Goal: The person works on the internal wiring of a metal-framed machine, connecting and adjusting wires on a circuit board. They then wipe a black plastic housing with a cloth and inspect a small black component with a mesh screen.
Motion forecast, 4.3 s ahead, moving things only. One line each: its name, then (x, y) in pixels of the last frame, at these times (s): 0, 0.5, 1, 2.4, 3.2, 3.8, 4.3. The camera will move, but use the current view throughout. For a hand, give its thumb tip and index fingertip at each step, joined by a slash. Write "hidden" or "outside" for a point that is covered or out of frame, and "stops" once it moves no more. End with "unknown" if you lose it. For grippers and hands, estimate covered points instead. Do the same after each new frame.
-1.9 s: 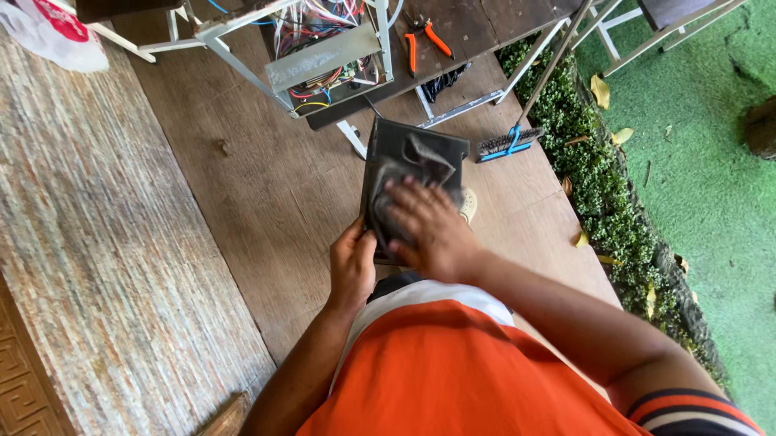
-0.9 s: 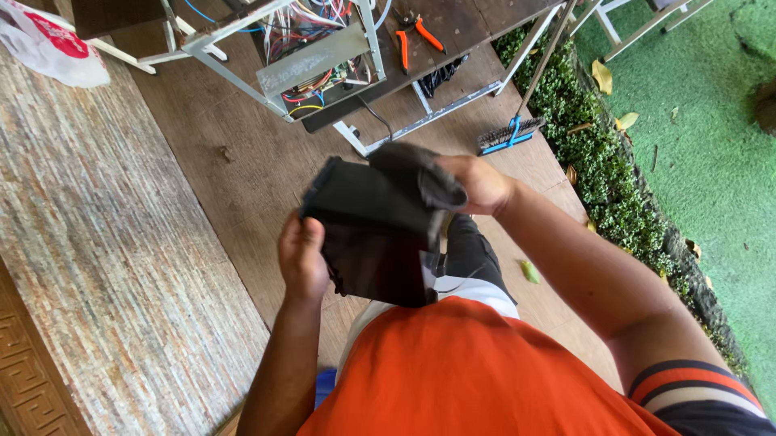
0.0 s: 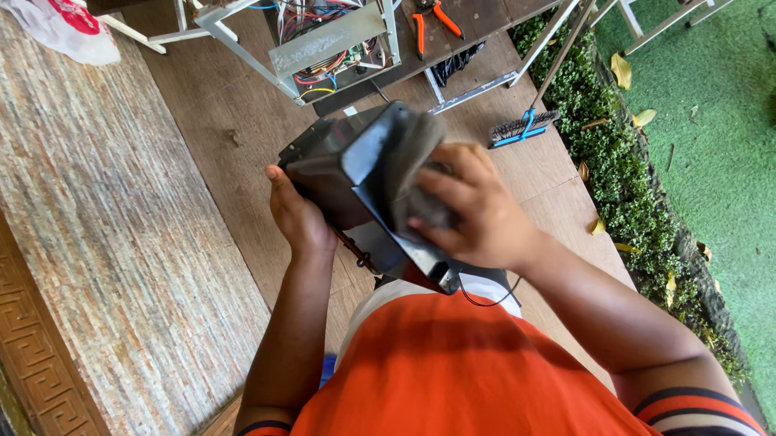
black plastic housing: (366, 194) (351, 183) (354, 224) (347, 204) (351, 207) (333, 158) (349, 160)
dark grey cloth: (415, 170) (410, 175) (459, 182) (465, 197) (470, 200) (421, 208) (410, 190)
left hand: (266, 173)/(300, 155) (238, 176)/(276, 149) (252, 155)/(302, 143) (201, 164)/(264, 146) (203, 168)/(265, 151) (213, 161)/(263, 133) (258, 172)/(298, 196)
right hand: (431, 220)/(421, 191) (413, 211)/(405, 182) (462, 211)/(453, 187) (458, 234)/(454, 207) (462, 235)/(454, 206) (420, 278)/(415, 257) (396, 240)/(395, 234)

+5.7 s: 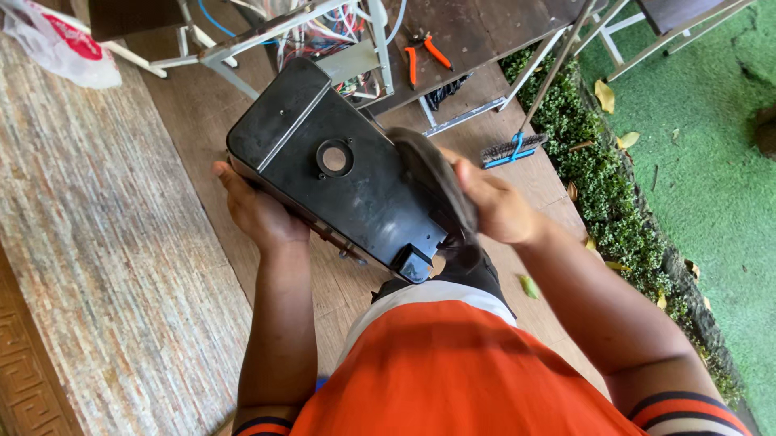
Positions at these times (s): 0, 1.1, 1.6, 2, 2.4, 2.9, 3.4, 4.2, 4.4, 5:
black plastic housing: (337, 172) (421, 83) (474, 77) (487, 112) (468, 135) (511, 88) (508, 54) (492, 32) (489, 29) (464, 17)
dark grey cloth: (439, 194) (539, 105) (550, 88) (578, 92) outside outside stops
left hand: (209, 171)/(250, 138) (315, 75)/(330, 70) (397, 82)/(393, 96) (415, 121)/(430, 120) (375, 149)/(391, 132) (386, 101)/(411, 79) (381, 81)/(403, 70) (369, 58)/(388, 38) (366, 58)/(385, 39) (383, 74)/(406, 108)
right hand: (463, 161)/(417, 159) (583, 27)/(551, 33) (608, 14)/outside outside outside (556, 61)/outside (588, 24)/outside (575, 35)/outside (571, 33)/outside (567, 29)/outside

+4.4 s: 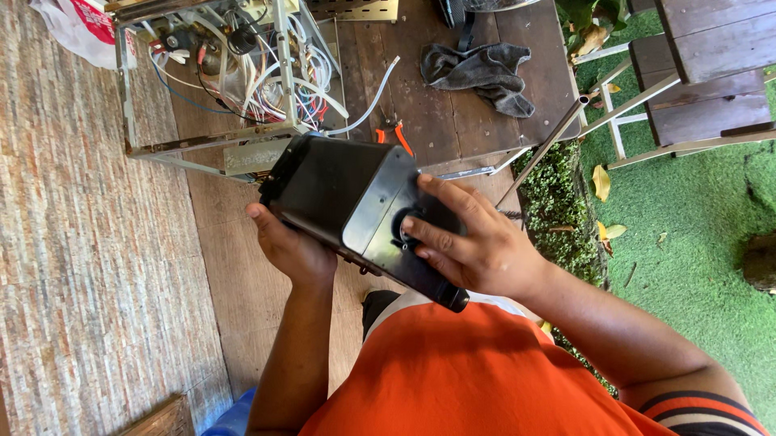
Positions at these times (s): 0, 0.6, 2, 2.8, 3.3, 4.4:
black plastic housing: (361, 216) (341, 201) (198, 305) (10, 222) (25, 36) outside
left hand: (247, 213)/(288, 181) (241, 247)/(284, 256) (31, 352)/(95, 309) outside outside outside
right hand: (420, 250)/(405, 222) (427, 237)/(423, 206) (150, 353)/(115, 281) outside outside outside

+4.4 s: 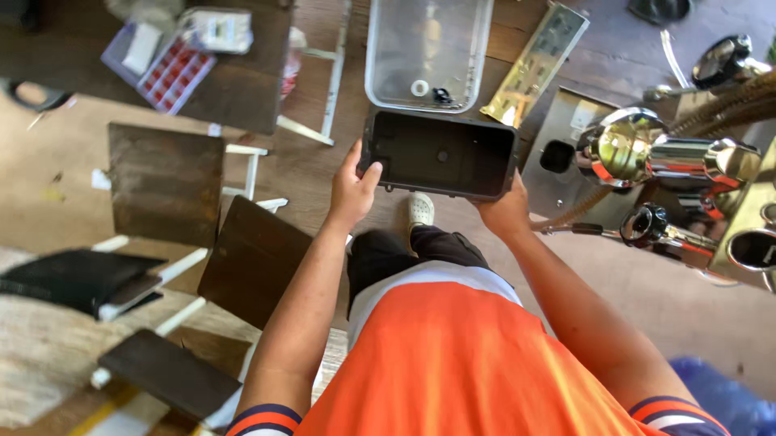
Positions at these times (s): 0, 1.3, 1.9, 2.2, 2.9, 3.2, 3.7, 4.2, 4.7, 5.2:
black plastic housing: (439, 154) (444, 170) (444, 170) (430, 156) (428, 152) (430, 148) (432, 146) (436, 144) (439, 143) (443, 141)
small white ring gasket: (420, 87) (419, 74) (466, 138) hidden hidden hidden hidden hidden hidden hidden
left hand: (379, 166)/(370, 135) (413, 73)/(424, 53) (452, 135)/(463, 121) (448, 154)/(443, 158) (437, 152)/(435, 157) (432, 155)/(435, 157) (423, 157)/(430, 158) (434, 152)/(441, 149) stops
right hand: (463, 192)/(488, 164) (426, 226)/(452, 210) (504, 154)/(529, 146) (498, 156)/(516, 143) stops

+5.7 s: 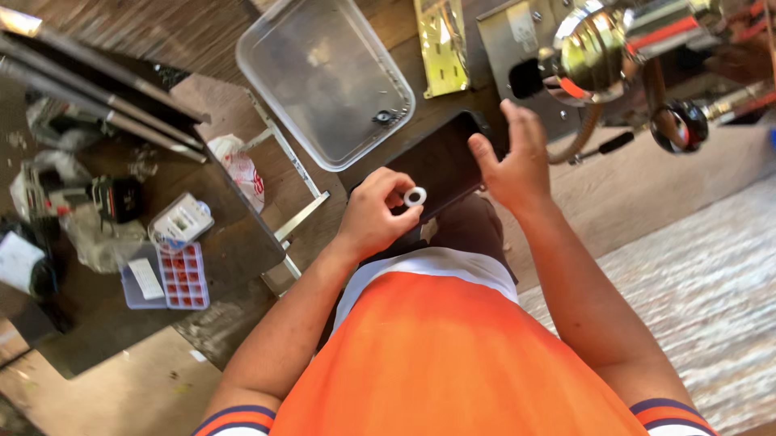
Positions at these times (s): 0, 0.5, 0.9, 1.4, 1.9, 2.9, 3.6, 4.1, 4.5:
small white ring gasket: (415, 196) (337, 222) (332, 140) (342, 120) stops
small round black mesh filter: (374, 116) (365, 114) (357, 111) (367, 96) hidden hidden hidden hidden hidden
left hand: (416, 208)/(409, 190) (341, 223)/(335, 223) (328, 133)/(331, 133) (317, 66)/(311, 56) unknown
right hand: (471, 136)/(501, 99) (382, 131)/(384, 110) (359, 127)/(358, 102) (346, 121)/(349, 48) unknown

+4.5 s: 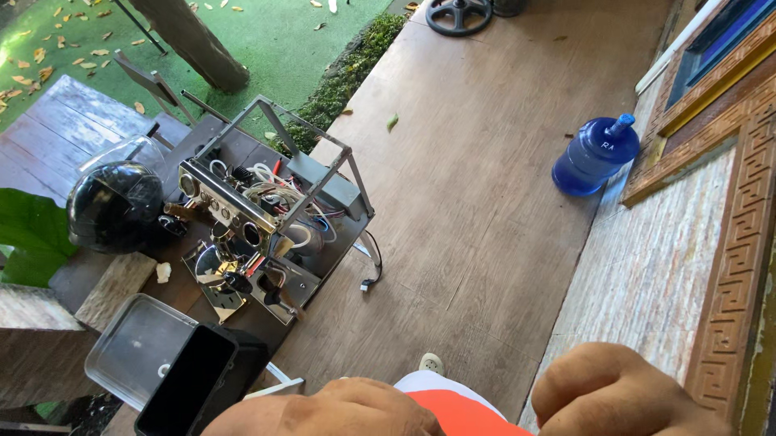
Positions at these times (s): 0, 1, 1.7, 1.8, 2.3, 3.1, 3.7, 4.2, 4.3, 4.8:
small round black mesh filter: hidden (430, 284) (419, 257) (412, 248) (386, 244) (245, 315) (72, 425) outside outside outside
left hand: (394, 435)/(398, 420) (398, 288)/(398, 287) (410, 268)/(403, 255) (402, 262)/(394, 248) (393, 265)/(374, 257) (243, 333)/(194, 307) outside outside outside outside
right hand: (528, 435)/(538, 429) (455, 289)/(466, 286) (443, 259)/(449, 246) (441, 257)/(444, 233) (432, 271)/(431, 211) (279, 297)/(255, 299) (112, 400)/(107, 400) outside outside outside

